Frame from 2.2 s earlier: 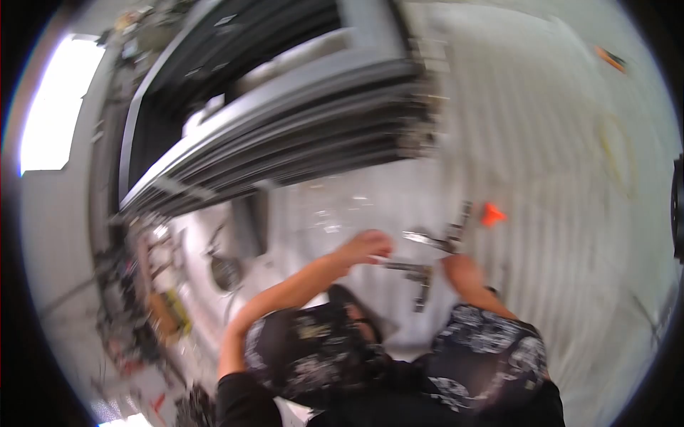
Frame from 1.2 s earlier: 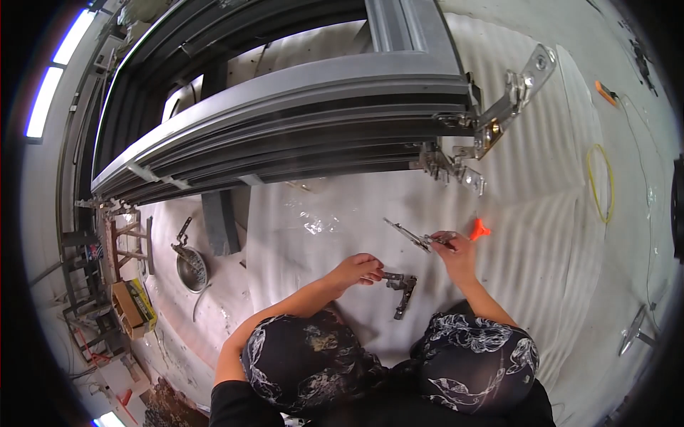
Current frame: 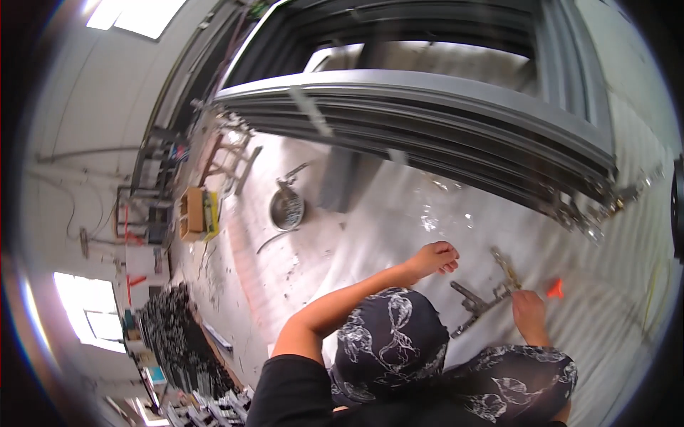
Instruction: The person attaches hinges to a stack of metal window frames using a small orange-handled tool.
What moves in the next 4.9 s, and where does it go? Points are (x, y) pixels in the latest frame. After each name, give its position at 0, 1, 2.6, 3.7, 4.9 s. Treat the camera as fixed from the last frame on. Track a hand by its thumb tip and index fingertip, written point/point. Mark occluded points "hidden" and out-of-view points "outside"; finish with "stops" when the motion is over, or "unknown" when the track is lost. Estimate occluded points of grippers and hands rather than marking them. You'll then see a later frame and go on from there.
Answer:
metal corner hinge: (287, 180) (295, 183) (529, 264) (524, 262) (532, 233)
left hand: (455, 254)/(457, 258) (294, 190)/(294, 193) (495, 249)/(493, 256) (494, 247)/(494, 252) (492, 243)/(493, 249)
right hand: (516, 302)/(516, 297) (495, 315)/(492, 314) (523, 270)/(534, 258) (523, 266)/(530, 253) (526, 242)/(531, 242)

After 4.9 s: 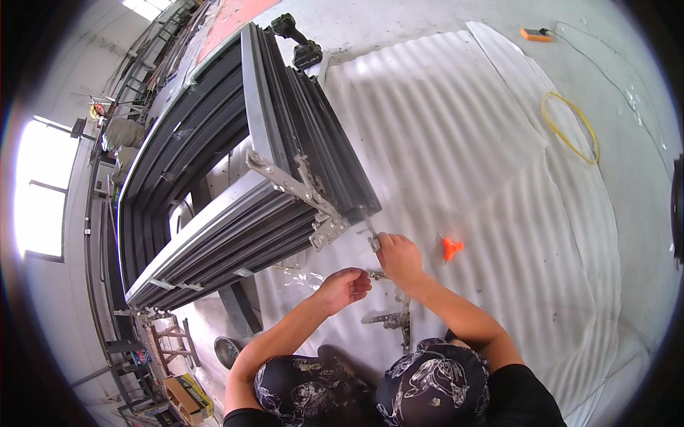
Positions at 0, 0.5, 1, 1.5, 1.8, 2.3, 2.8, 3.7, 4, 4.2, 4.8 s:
metal corner hinge: (374, 240) (373, 239) (370, 230) (369, 243) (372, 245) (378, 247) (372, 232) (382, 216) (373, 221) (370, 229) (370, 229)
left hand: (358, 273)/(364, 275) (355, 267)/(362, 268) (366, 258)/(372, 259) (354, 258)/(360, 260) (364, 256)/(369, 257) (219, 228)/(215, 215) (218, 186)/(226, 198) (219, 183)/(226, 200) (221, 188)/(227, 205) (226, 188)/(233, 205) (262, 198)/(248, 208)
right hand: (380, 249)/(383, 245) (378, 244)/(381, 243) (379, 235)/(383, 234) (374, 244)/(376, 230) (376, 244)/(376, 237) (389, 249)/(390, 232) (389, 236)/(380, 221) (363, 179)/(369, 184) (364, 184)/(373, 184) (366, 153)/(376, 153) (266, 121)/(293, 102)

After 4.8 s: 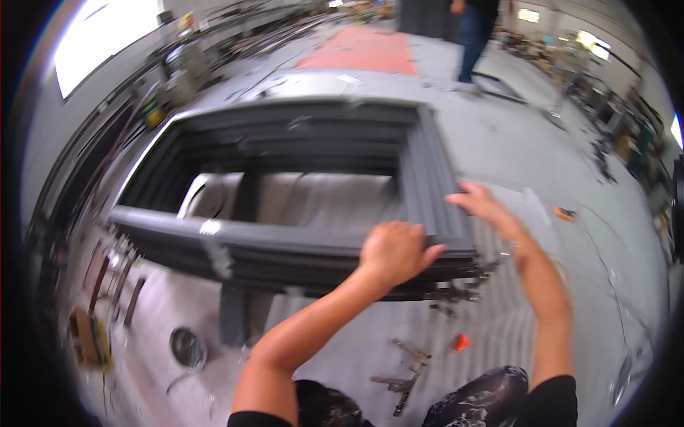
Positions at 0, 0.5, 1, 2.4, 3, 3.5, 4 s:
orange three-way hex key: (461, 343) (461, 343) (471, 339) (494, 308) (467, 302) (452, 292) (454, 284)
left hand: (455, 246)/(426, 243) (446, 231)/(423, 228) (451, 235)/(433, 219) (486, 330)/(485, 328) (469, 338)/(467, 340) (444, 311)/(442, 333) (449, 310)/(447, 340)
right hand: (467, 191)/(471, 188) (510, 215)/(508, 218) (470, 346)/(479, 337) (512, 321)/(519, 306) (478, 316)/(483, 294) (456, 326)/(459, 282) (456, 323)/(455, 300)

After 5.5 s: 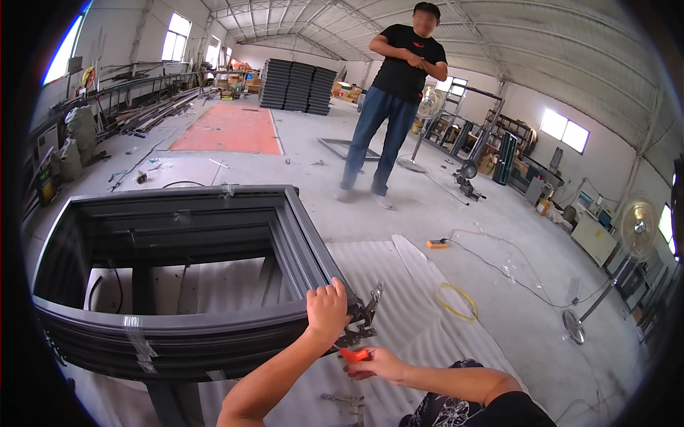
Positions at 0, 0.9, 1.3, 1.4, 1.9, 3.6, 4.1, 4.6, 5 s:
orange three-way hex key: (356, 355) (336, 356) (336, 355) (336, 355) (335, 355) (335, 354) (335, 353) (332, 357) (330, 360)
right hand: (349, 364)/(347, 359) (332, 367)/(327, 358) (330, 366)/(325, 358) stops

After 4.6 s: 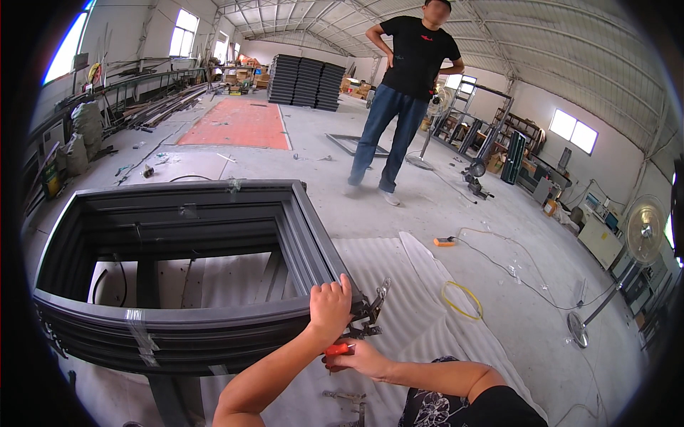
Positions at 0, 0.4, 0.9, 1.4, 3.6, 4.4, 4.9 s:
orange three-way hex key: (335, 354) (332, 356) (333, 355) (336, 348) (368, 329) (365, 331) (363, 333)
left hand: (348, 316)/(343, 277) (349, 316)/(343, 277) (349, 315)/(344, 276) (349, 313)/(343, 276) (375, 345)/(367, 344) (371, 337)/(370, 346) (368, 333)/(366, 348)

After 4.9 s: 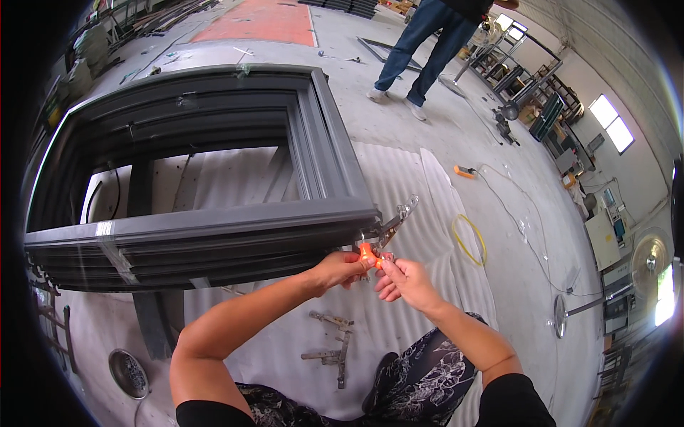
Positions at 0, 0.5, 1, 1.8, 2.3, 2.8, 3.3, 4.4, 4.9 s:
orange three-way hex key: (368, 257) (365, 255) (362, 257) (363, 259) (362, 254) (362, 257) (358, 261) (362, 264) (377, 274)
left hand: (374, 259)/(366, 276) (375, 263)/(353, 272) (356, 262)/(346, 281) (356, 268)/(338, 282) (368, 262)/(361, 271) (361, 257)/(363, 264) (362, 243)/(366, 260) (365, 247)/(359, 254) (379, 257)/(375, 253)
right hand: (385, 261)/(380, 275) (384, 264)/(369, 277) (380, 259)/(367, 264) (377, 259)/(363, 271) (373, 258)/(367, 263) (367, 263)/(373, 262) (367, 265)/(375, 272) (374, 277)/(382, 277) (335, 318)/(331, 315)

